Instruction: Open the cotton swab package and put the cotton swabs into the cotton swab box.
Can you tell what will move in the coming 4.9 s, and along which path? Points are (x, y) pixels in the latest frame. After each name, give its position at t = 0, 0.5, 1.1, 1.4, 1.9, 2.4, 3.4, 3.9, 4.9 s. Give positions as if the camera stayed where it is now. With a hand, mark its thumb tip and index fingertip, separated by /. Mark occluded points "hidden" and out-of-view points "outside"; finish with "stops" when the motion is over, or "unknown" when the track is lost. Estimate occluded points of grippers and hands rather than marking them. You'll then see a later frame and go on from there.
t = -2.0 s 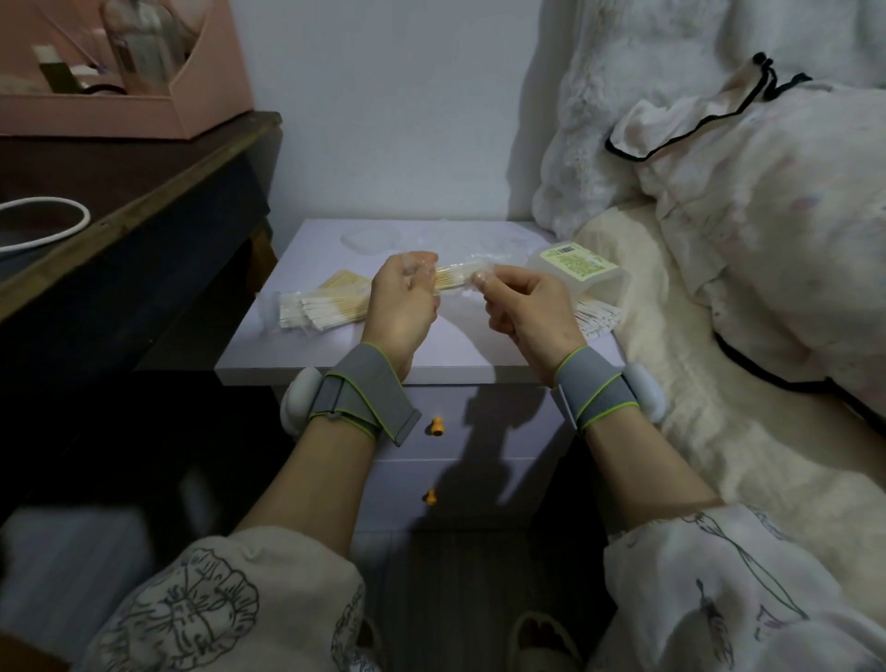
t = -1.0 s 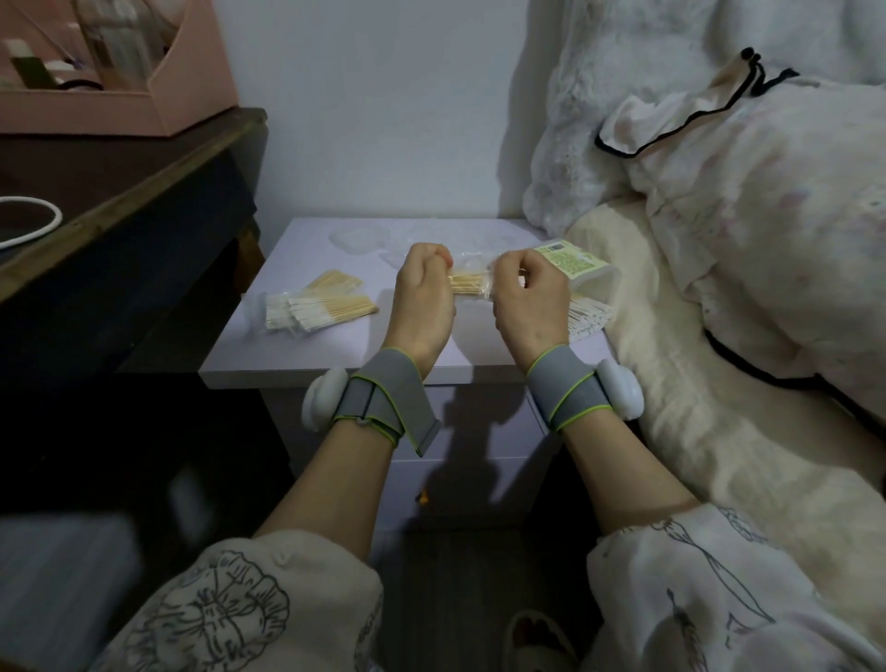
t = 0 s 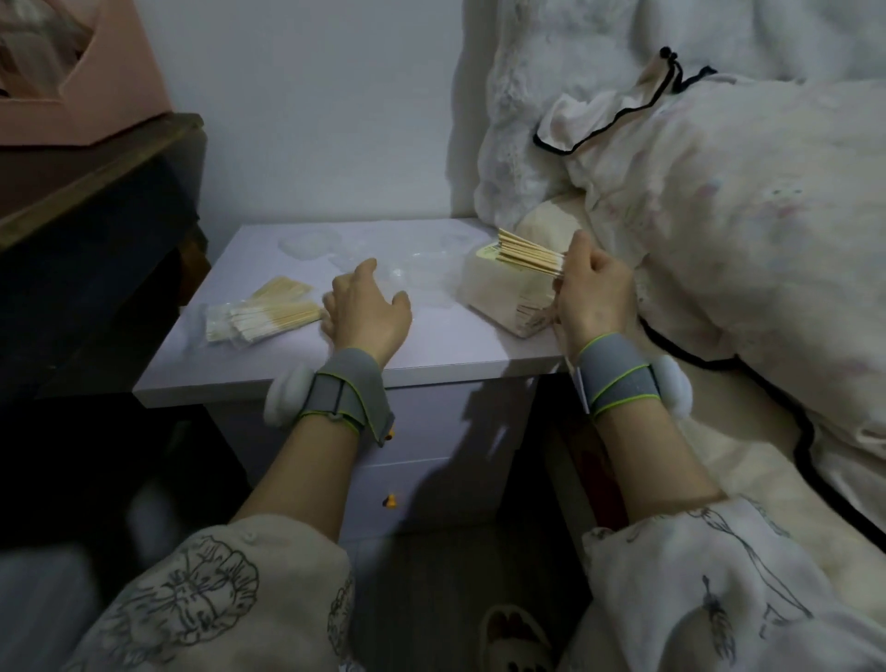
translucent cotton swab box with green label: (507, 291) (532, 282) (529, 278) (520, 278) (504, 276) (516, 290) (485, 294) stops
bundle of cotton swabs: (537, 255) (585, 278) (548, 280) (542, 286) hidden hidden hidden hidden hidden
bundle of cotton swabs: (274, 317) (274, 317) (274, 317) (274, 317) (274, 317) (274, 317) (274, 317) (306, 321) hidden
clear plastic swab wrapper: (270, 319) (270, 319) (270, 319) (270, 319) (270, 319) (270, 319) (270, 319) (302, 323) (369, 295)
left hand: (397, 289)/(369, 258) (532, 286)/(496, 235) (535, 272)/(486, 231) (524, 272)/(477, 230) (512, 273)/(469, 227) (519, 306)/(482, 252) (227, 336)/(207, 282) (251, 325)/(231, 288) (357, 288)/(359, 290)
right hand: (572, 227)/(545, 278) (631, 252)/(606, 301) (584, 233)/(574, 270) (615, 218)/(573, 239) (595, 218)/(528, 246) (563, 254)/(542, 253) (308, 341)/(290, 313) (328, 326)/(332, 318) (364, 284)/(361, 290)

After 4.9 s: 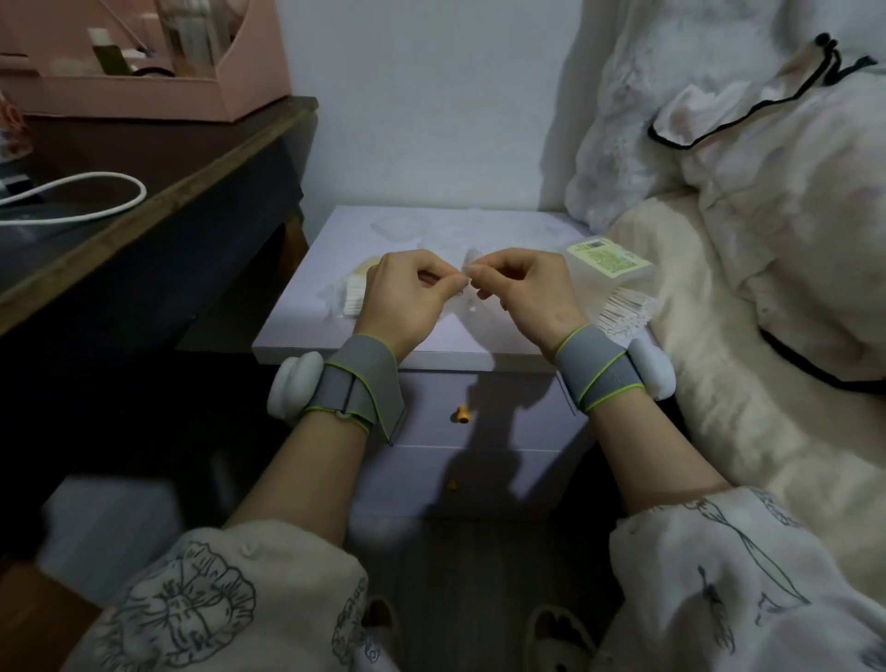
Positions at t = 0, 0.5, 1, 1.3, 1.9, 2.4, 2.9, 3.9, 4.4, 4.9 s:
translucent cotton swab box with green label: (609, 284) (609, 284) (609, 284) (609, 284) (609, 284) (609, 284) (609, 284) (609, 284) (609, 284) (631, 288)
bundle of cotton swabs: hidden hidden (479, 283) (475, 269) (469, 275) (463, 272) (478, 269) (570, 251) (655, 265) (665, 271)
clear plastic swab wrapper: (467, 278) (475, 281) (488, 278) (485, 266) (478, 269) (467, 266) (475, 266) (487, 260) (486, 279) (486, 279)
left hand: (461, 270)/(461, 272) (455, 261)/(457, 268) (463, 245)/(467, 252) (448, 233)/(413, 231) (434, 244)/(463, 250) (414, 243)/(442, 246) (442, 248)/(464, 249) (452, 257)/(465, 242) (516, 272)/(491, 223) (618, 284)/(601, 241)
right hand: (468, 267)/(463, 272) (481, 274)/(487, 282) (523, 253)/(522, 263) (523, 250)/(536, 248) (508, 260)/(502, 250) (491, 276)/(493, 265) (492, 250)/(497, 260) (629, 200)/(601, 239) (730, 230)/(686, 260) (731, 245)/(686, 265)

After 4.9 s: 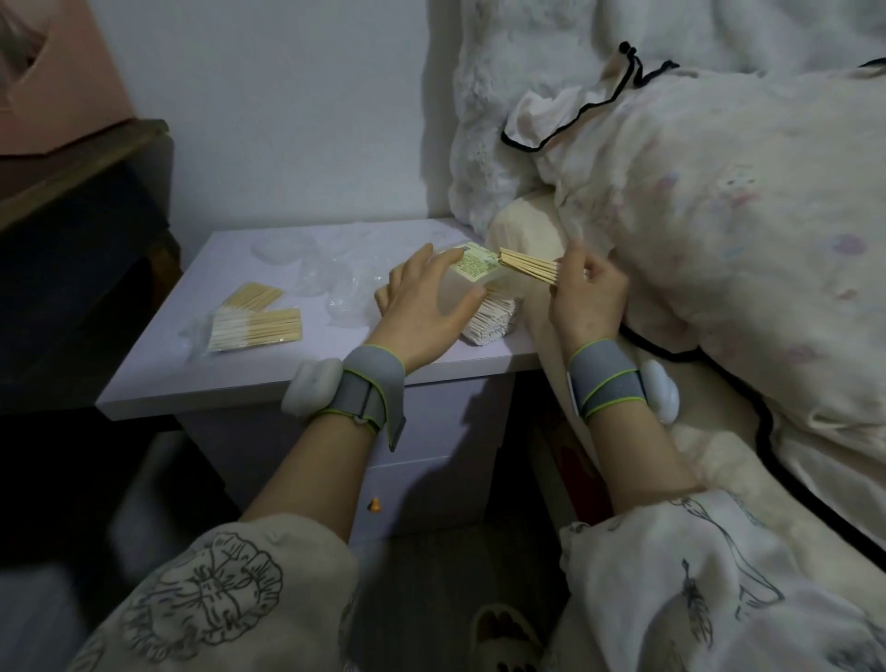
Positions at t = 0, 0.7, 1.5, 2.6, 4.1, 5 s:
translucent cotton swab box with green label: (480, 291) (454, 276) (469, 276) (467, 287) stops
bundle of cotton swabs: (533, 267) (489, 286) hidden hidden hidden hidden
bundle of cotton swabs: (256, 328) (256, 328) (256, 328) (256, 328) (283, 304) (317, 295)
clear plastic swab wrapper: (248, 330) (248, 330) (248, 330) (248, 330) (265, 299) (319, 300)
left hand: (480, 286)/(464, 246) (472, 259)/(430, 236) (478, 261)/(436, 236) (212, 351)/(203, 294) (213, 293)/(227, 293) (300, 302)/(309, 309)
right hand: (575, 239)/(544, 260) (526, 218)/(522, 251) (556, 241)/(529, 245) (305, 310)/(291, 303) (352, 295)/(367, 298) (331, 297)/(327, 304)

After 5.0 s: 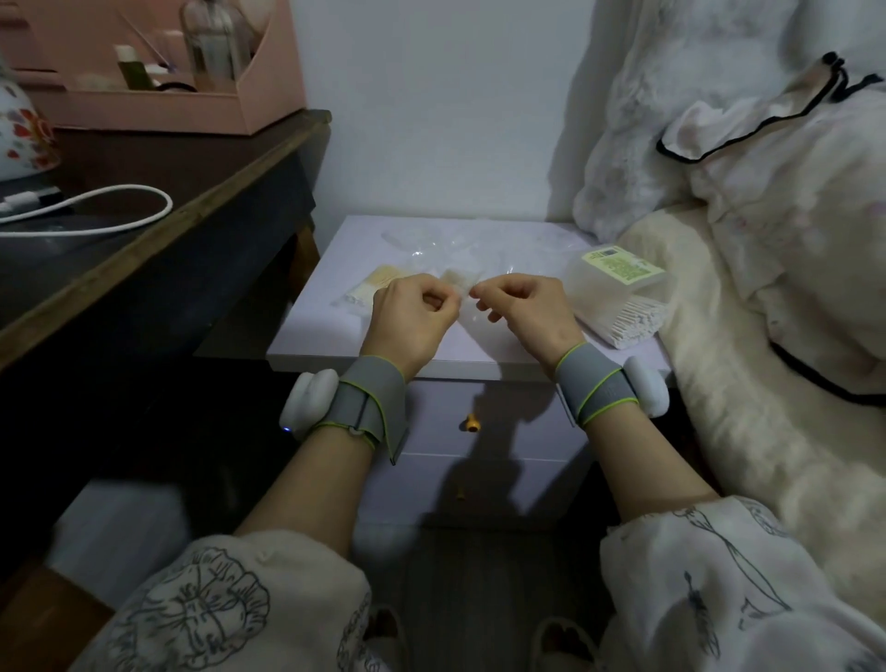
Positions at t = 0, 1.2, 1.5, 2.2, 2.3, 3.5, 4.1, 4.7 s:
bundle of cotton swabs: (454, 284) (465, 301) (474, 298) (475, 297) (475, 295) (470, 290) (472, 285) (497, 291)
clear plastic swab wrapper: (461, 290) (470, 304) (477, 294) (486, 293) (486, 291) (473, 288) (478, 284) (496, 291)
left hand: (450, 289)/(454, 296) (444, 280)/(451, 286) (446, 270)/(455, 272) (446, 263)/(453, 280) (449, 264)/(454, 273) (435, 256)/(442, 262) (437, 262)/(444, 252) (463, 274)/(488, 273)
right hand: (477, 288)/(470, 294) (483, 308)/(488, 316) (498, 292)/(500, 299) (512, 278)/(537, 279) (511, 279)/(526, 282) (501, 293)/(502, 319) (487, 293)/(503, 313) (522, 273)/(527, 294)

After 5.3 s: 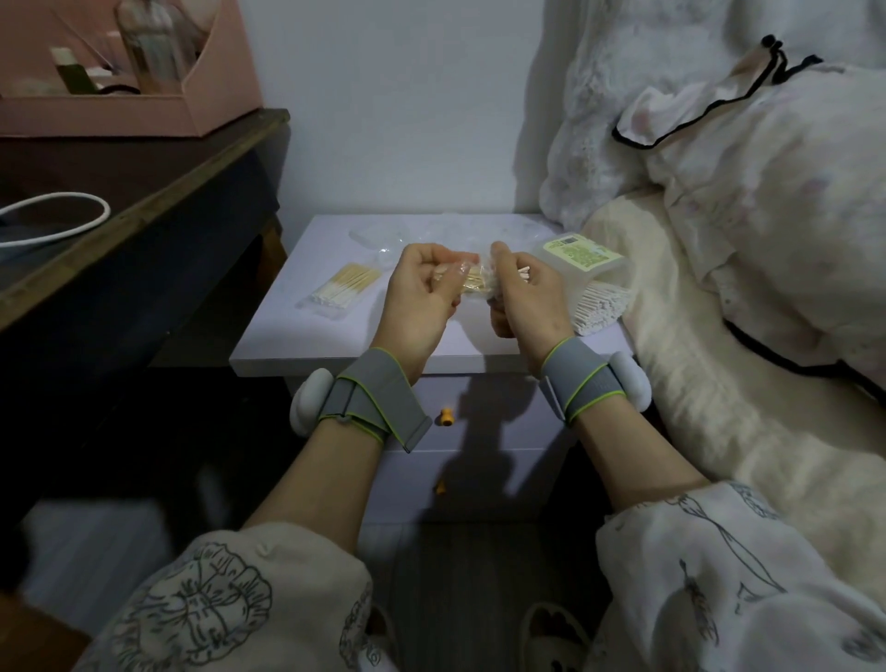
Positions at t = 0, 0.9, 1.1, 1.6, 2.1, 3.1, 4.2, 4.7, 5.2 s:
bundle of cotton swabs: (479, 278) (548, 257) (575, 251) (638, 261) (640, 270) (602, 290) hidden hidden hidden
clear plastic swab wrapper: (471, 278) (422, 279) (443, 287) hidden hidden hidden hidden hidden hidden
left hand: (459, 264)/(457, 259) (414, 271)/(413, 269) (436, 285)/(428, 276) (504, 261)/(485, 244) (588, 276)/(546, 242) (603, 270)/(555, 247) (417, 285)/(431, 254) (335, 317)/(345, 306) (359, 305)/(359, 313)
right hand: (498, 242)/(506, 282) (584, 226)/(562, 258) (614, 224)/(592, 260) (679, 240)/(642, 278) (683, 249)/(652, 274) (652, 231)/(637, 217) (533, 244)/(514, 239) (434, 300)/(428, 289) (449, 279)/(435, 276)

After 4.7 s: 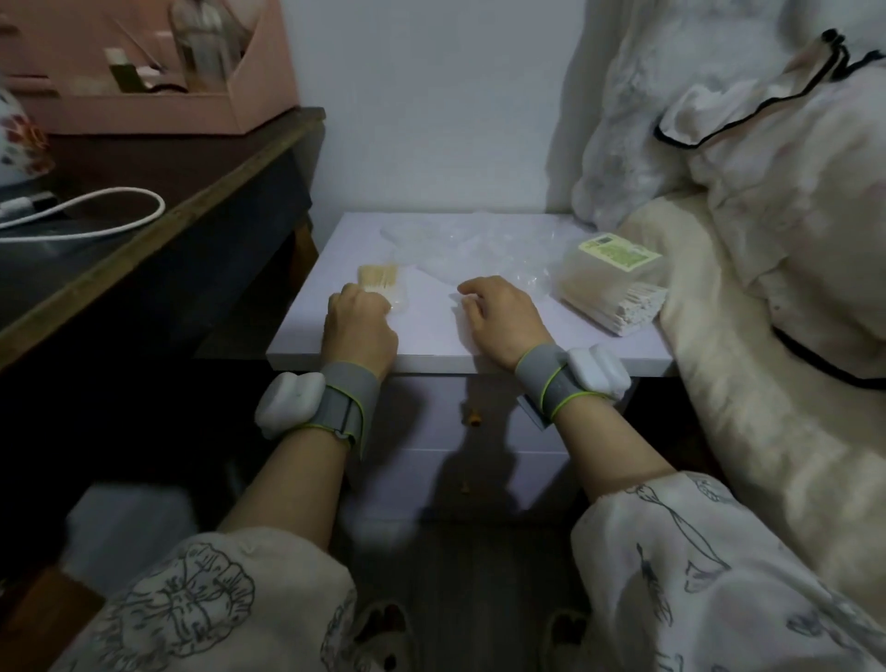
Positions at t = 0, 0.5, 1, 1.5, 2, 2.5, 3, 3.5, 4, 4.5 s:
bundle of cotton swabs: (378, 281) (360, 285) (384, 284) (410, 282) (432, 281) (443, 287) (447, 291) (454, 291) (447, 285) (444, 279)
clear plastic swab wrapper: (382, 288) (364, 285) (422, 304) (418, 286) (439, 285) (449, 286) (457, 286) (458, 287) (449, 283) (446, 279)
left hand: (368, 314)/(377, 304) (392, 302)/(392, 310) (403, 300)/(403, 315) (435, 307)/(438, 305) (431, 288)/(432, 294) (422, 266)/(424, 272) (414, 250)/(430, 281) (418, 272)/(441, 270) (404, 270)/(435, 270) (406, 274)/(436, 268)
right hand: (467, 300)/(461, 288) (484, 279)/(470, 276) (457, 303)/(453, 325) (447, 299)/(438, 309) (450, 299)/(451, 303) (467, 293)/(471, 301) (488, 273)/(492, 277) (476, 273)/(476, 271) (469, 273)/(473, 280) (465, 270)/(471, 297)

